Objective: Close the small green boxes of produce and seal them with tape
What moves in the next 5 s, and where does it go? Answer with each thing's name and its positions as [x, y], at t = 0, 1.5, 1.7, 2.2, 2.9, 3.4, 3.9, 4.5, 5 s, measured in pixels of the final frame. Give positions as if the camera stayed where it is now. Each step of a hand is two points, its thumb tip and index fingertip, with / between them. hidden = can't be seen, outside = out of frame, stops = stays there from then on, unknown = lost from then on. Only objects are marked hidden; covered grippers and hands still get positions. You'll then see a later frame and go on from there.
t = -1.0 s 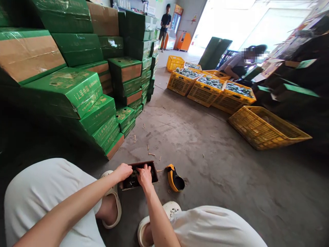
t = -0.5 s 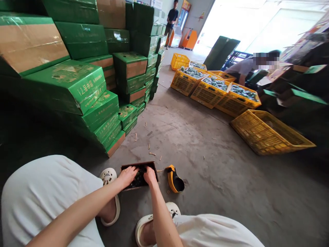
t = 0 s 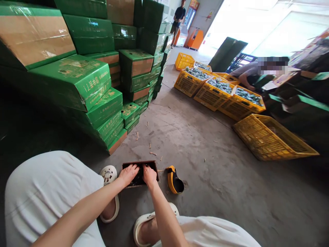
small green cardboard box: [140, 174] [142, 175] [143, 176] [142, 176] [140, 176] [139, 179] [138, 180] [135, 178] [138, 178]
left hand: [133, 172]/[139, 171] [137, 172]/[140, 172] [137, 174]/[143, 170] [133, 180]/[141, 176] [133, 171]/[128, 160] [136, 170]/[131, 163] [134, 170]/[130, 162] [131, 170]/[131, 163] [137, 190]/[141, 170]

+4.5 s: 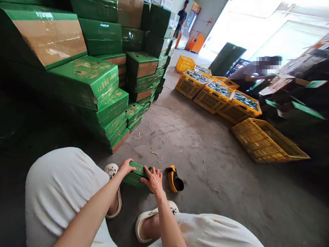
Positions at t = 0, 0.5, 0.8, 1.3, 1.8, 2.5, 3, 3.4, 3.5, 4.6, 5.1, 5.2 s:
small green cardboard box: [138, 176] [141, 175] [139, 177] [139, 176] [140, 177] [149, 176] [149, 175] [149, 176] [150, 176] [151, 176] stops
yellow and black tape dispenser: [175, 179] [175, 179] [175, 179] [175, 179] [175, 179] [175, 179] [175, 179] [175, 179] [175, 179] [172, 157] [152, 174] [154, 172]
left hand: [134, 168]/[133, 161] [140, 188]/[143, 168] [137, 190]/[143, 168] [137, 187]/[142, 166] [136, 187]/[143, 166] [145, 183]/[151, 168] [144, 185]/[149, 168] [136, 186]/[146, 162] [137, 185]/[147, 163] [138, 184]/[146, 165] [140, 185]/[147, 166] [140, 185]/[147, 166]
right hand: [143, 177]/[145, 167] [142, 182]/[145, 167] [143, 193]/[146, 168] [142, 190]/[144, 168] [143, 191]/[144, 168] [155, 187]/[153, 167] [150, 188]/[153, 165] [149, 189]/[152, 166] [149, 190]/[152, 166] [170, 155]/[170, 162] [149, 172]/[157, 174] [151, 170]/[159, 174]

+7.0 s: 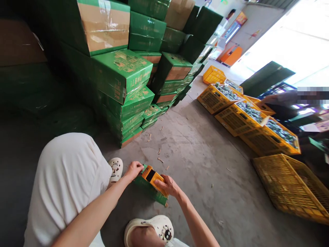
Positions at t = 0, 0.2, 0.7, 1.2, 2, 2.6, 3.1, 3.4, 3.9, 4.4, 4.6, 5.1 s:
yellow and black tape dispenser: [155, 180] [156, 182] [154, 182] [153, 181] [154, 182] [157, 182] [171, 190] [170, 193] [169, 194] [170, 201] [177, 212] [175, 211]
left hand: [145, 167]/[143, 169] [136, 161]/[137, 163] unknown
right hand: [155, 181]/[160, 185] [156, 183]/[162, 187] [154, 181]/[161, 186] [153, 181]/[161, 186] [153, 181]/[161, 186] [153, 181]/[160, 186] [165, 189]/[172, 194] [165, 191]/[173, 197] [163, 192]/[169, 195] [165, 200]/[172, 203] [170, 210]/[178, 215] [168, 206]/[174, 211]

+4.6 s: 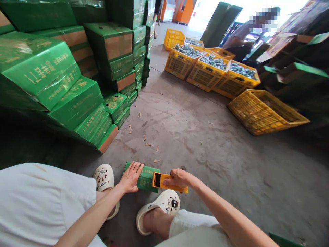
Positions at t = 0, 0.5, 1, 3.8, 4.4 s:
small green cardboard box: [142, 178] [141, 176] [135, 167] [138, 170] [138, 170]
yellow and black tape dispenser: [169, 182] [168, 182] [161, 170] [155, 179] [171, 183]
left hand: [137, 185]/[144, 165] [138, 184]/[144, 164] [142, 180]/[147, 158] unknown
right hand: [165, 183]/[174, 183] [162, 181]/[170, 182] [156, 170]/[162, 169] [154, 179]/[161, 183] [167, 184]/[175, 185]

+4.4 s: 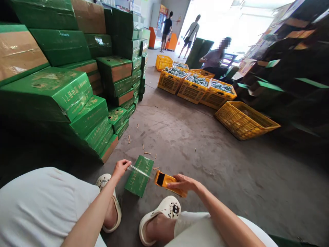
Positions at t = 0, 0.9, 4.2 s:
small green cardboard box: [139, 176] [139, 176] [132, 170]
yellow and black tape dispenser: [170, 184] [164, 182] [152, 177]
left hand: [132, 162]/[130, 164] [133, 165]/[132, 166] [135, 185]/[130, 165]
right hand: [166, 184]/[174, 186] [161, 183]/[168, 184] [148, 178]/[156, 181]

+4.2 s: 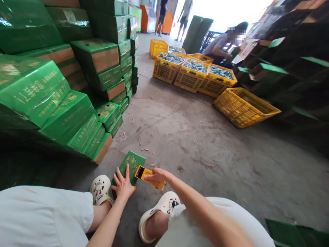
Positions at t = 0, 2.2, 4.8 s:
small green cardboard box: [128, 171] [135, 173] [125, 175]
yellow and black tape dispenser: [150, 177] [158, 178] [154, 162]
left hand: [133, 185]/[126, 166] [137, 174]/[128, 163] [121, 167]/[119, 168]
right hand: [145, 179]/[154, 181] [156, 180]/[161, 181] [151, 167]/[151, 164]

